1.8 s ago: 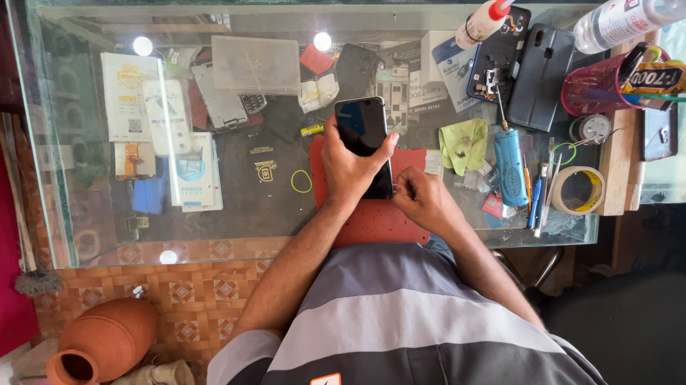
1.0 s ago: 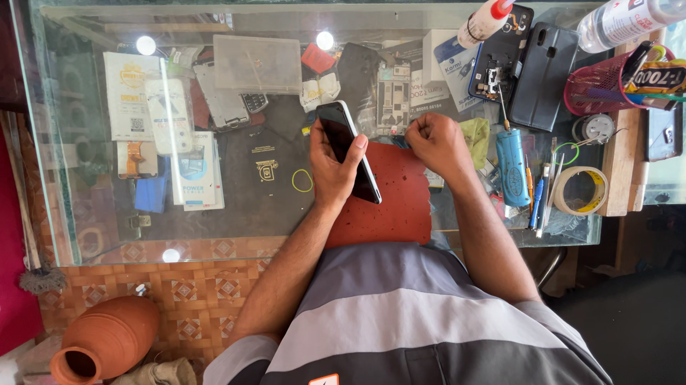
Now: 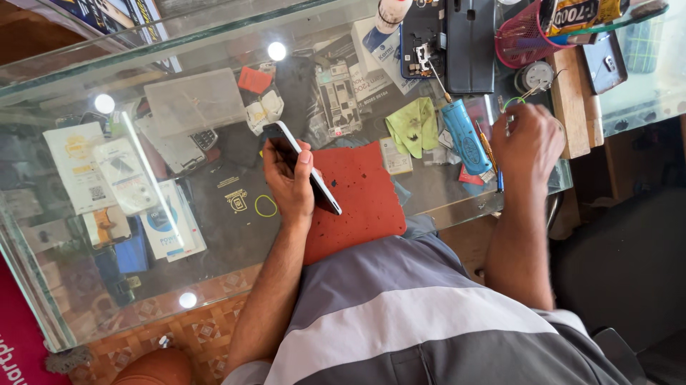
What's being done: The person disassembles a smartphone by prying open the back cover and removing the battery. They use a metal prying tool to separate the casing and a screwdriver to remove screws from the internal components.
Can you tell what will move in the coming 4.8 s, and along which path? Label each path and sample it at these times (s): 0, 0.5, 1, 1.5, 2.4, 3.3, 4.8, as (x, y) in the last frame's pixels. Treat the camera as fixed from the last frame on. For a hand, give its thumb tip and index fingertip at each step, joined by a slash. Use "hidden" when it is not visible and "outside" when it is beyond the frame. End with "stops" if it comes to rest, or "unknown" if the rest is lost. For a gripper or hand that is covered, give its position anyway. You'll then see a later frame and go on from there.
black smartphone: (300, 167) (302, 169) (304, 168) (302, 167) (299, 167) (297, 167) (346, 193)
metal prying tool: hidden hidden (500, 152) (406, 166) (408, 201) (385, 226) (441, 170)
left hand: (307, 152)/(294, 141) (309, 154)/(288, 137) (311, 153)/(293, 141) (309, 153)/(287, 148) (308, 151)/(281, 149) (315, 156)/(283, 152) (374, 195)/(328, 180)
right hand: (506, 113)/(508, 113) (513, 102)/(515, 99) (546, 127)/(561, 126) (383, 173)/(382, 164) (366, 193)/(372, 191) (347, 187)/(362, 197) (387, 181)/(399, 175)

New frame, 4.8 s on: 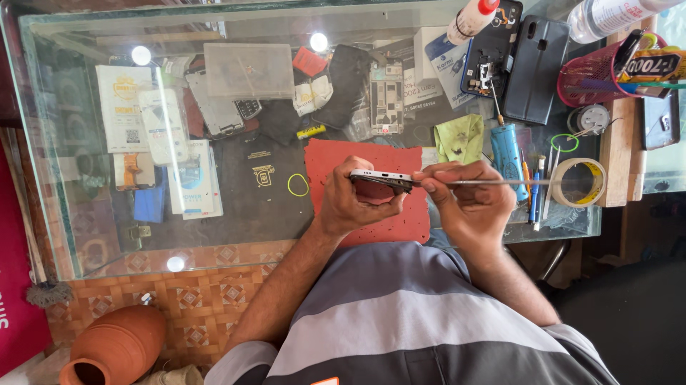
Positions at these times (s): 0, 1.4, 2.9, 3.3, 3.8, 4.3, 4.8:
black smartphone: (381, 184) (366, 183) (372, 181) (371, 182) (376, 180) (374, 191) (380, 190)
silver phone back cover: (381, 174) (363, 173) (369, 169) (369, 170) (377, 170) (374, 182) (380, 181)
metal prying tool: (488, 183) (485, 200) (483, 176) (473, 222) (473, 183) (489, 223) (483, 226)
left hand: (405, 193)/(367, 166) (382, 182)/(410, 155) (390, 182)/(413, 152) (390, 182)/(412, 152) (385, 184)/(408, 148) (354, 179)/(335, 165) (391, 186)/(352, 157)
right hand: (428, 181)/(443, 178) (435, 185)/(444, 184) (446, 173)/(452, 173) (440, 175)/(437, 181) (442, 179)/(450, 177) (432, 200)/(442, 201) (425, 206)/(433, 205)

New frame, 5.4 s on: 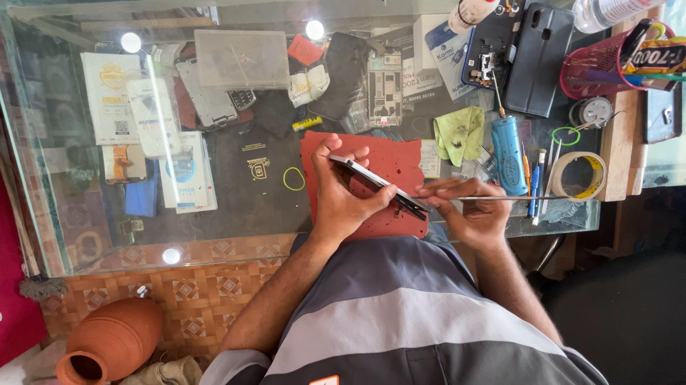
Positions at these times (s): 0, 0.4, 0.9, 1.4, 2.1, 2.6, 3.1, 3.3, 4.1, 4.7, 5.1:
black smartphone: (376, 187) (363, 182) (374, 186) (377, 185) (380, 184) (352, 179) (344, 178) (349, 177) (348, 183) (333, 181) (338, 181)
silver phone back cover: (377, 180) (365, 169) (375, 175) (380, 175) (382, 171) (352, 169) (347, 168) (350, 168) (363, 170) (365, 131) (362, 79)
metal prying tool: (495, 198) (507, 220) (484, 252) (489, 234) (494, 225) (485, 248) (428, 237) (429, 242) (445, 197) (426, 185) (415, 86)
left hand: (393, 188)/(342, 140) (394, 192)/(345, 142) (399, 194)/(357, 159) (404, 195)/(363, 159) (405, 194)/(365, 155) (390, 194)/(334, 146) (386, 193)/(330, 153) (393, 196)/(333, 154) (351, 187)/(319, 131) (274, 160)/(306, 124) (283, 160)/(314, 158)
right hand: (434, 196)/(444, 194) (429, 199)/(442, 194) (418, 199)/(430, 204) (416, 195)/(428, 197) (413, 186)/(425, 182) (414, 201)/(432, 201) (375, 198)/(392, 202) (374, 193)/(393, 199) (405, 175)/(407, 169) (404, 152)/(406, 142) (396, 68)/(389, 50)

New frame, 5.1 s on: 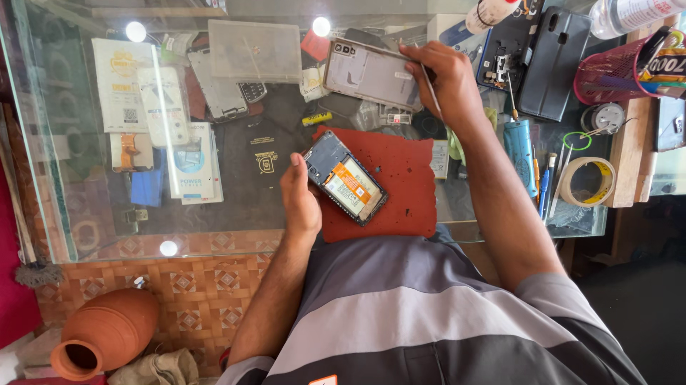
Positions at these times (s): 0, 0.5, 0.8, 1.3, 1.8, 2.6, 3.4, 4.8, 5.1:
black smartphone: (344, 178) (361, 177) (364, 175) (378, 175) (377, 177) (377, 177) (384, 172) (388, 170) (390, 170)
small SIM card tray: (397, 119) (397, 119) (397, 119) (397, 119) (390, 106) (381, 87) (389, 90) stops
metal prying tool: (428, 83) (467, 144) (424, 198) (442, 191) (463, 166) (460, 153) (460, 137) stops
orange screwdriver: (537, 171) (537, 171) (537, 171) (537, 171) (537, 171) (537, 171) hidden (559, 137) (462, 205)
left hand: (291, 154)/(322, 153) (308, 168)/(317, 151) (334, 166)/(326, 144) (344, 165)/(335, 159) (381, 120)/(385, 119) (375, 106)/(370, 84) (363, 198)/(357, 150) (363, 196)/(347, 145) (359, 198)/(345, 145)
right hand: (409, 64)/(403, 46) (443, 121)/(447, 100) (391, 218)/(410, 159) (416, 184)/(417, 147) (453, 150)/(455, 143) (455, 152)/(452, 130) (510, 146)/(509, 134) (558, 153)/(572, 138) (447, 204)/(445, 195)

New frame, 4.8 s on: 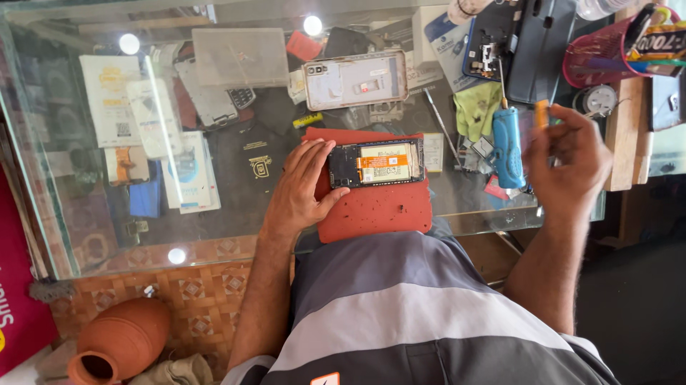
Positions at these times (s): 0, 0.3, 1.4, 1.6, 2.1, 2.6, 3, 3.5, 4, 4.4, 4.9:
orange screwdriver: (541, 120) (446, 195) (384, 174) (379, 175) (368, 184) (363, 177) (365, 178) (361, 177) (366, 178) (379, 173) (411, 159)
left hand: (350, 191)/(330, 141) (346, 194)/(328, 141) (351, 188)/(330, 135) (352, 188)/(330, 136) (349, 185)/(331, 134) (352, 186)/(330, 135) (351, 187)/(329, 134) (350, 186)/(331, 134) (350, 187)/(330, 135) (355, 192)/(333, 136) (358, 184)/(355, 182)
right hand: (542, 136)/(556, 121) (433, 194)/(430, 186) (377, 181)/(400, 170) (374, 181)/(392, 169) (364, 192)/(365, 185) (360, 183)/(364, 169) (368, 186)/(364, 169) (363, 188)/(364, 168) (367, 183)/(362, 167) (379, 176)/(377, 157) (402, 166)/(426, 137)

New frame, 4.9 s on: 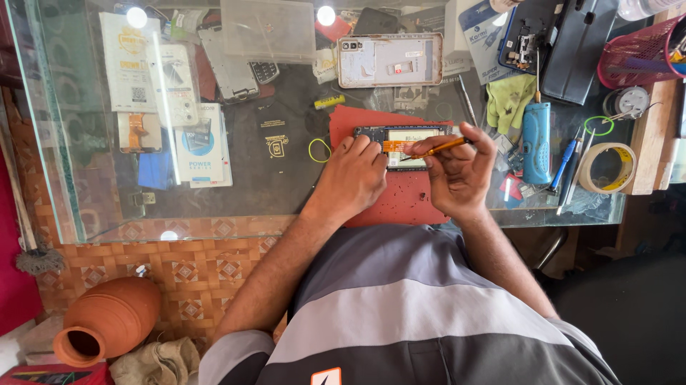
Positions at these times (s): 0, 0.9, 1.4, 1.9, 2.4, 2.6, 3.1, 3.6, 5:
black smartphone: (401, 149) (401, 149) (401, 144) (399, 143) (398, 143) (398, 142) (392, 143) (386, 145) (400, 159)
orange screwdriver: (444, 147) (466, 142) (464, 130) (414, 147) (410, 137) (403, 132) (390, 132) (377, 132) (403, 126)
left hand: (378, 172)/(375, 169) (388, 79)/(383, 52) (385, 180)/(364, 124) (380, 173)/(361, 120) (378, 174)/(360, 120) (377, 173)/(360, 120) (375, 172)/(357, 119) (377, 174)/(349, 119) (387, 145)/(386, 131)
right hand: (428, 155)/(460, 125) (449, 152)/(491, 122) (441, 136)/(489, 126) (403, 153)/(433, 144) (398, 143)/(427, 137) (394, 138)/(419, 132) (374, 135)/(392, 121) (376, 137)/(380, 124) (422, 161)/(386, 134)

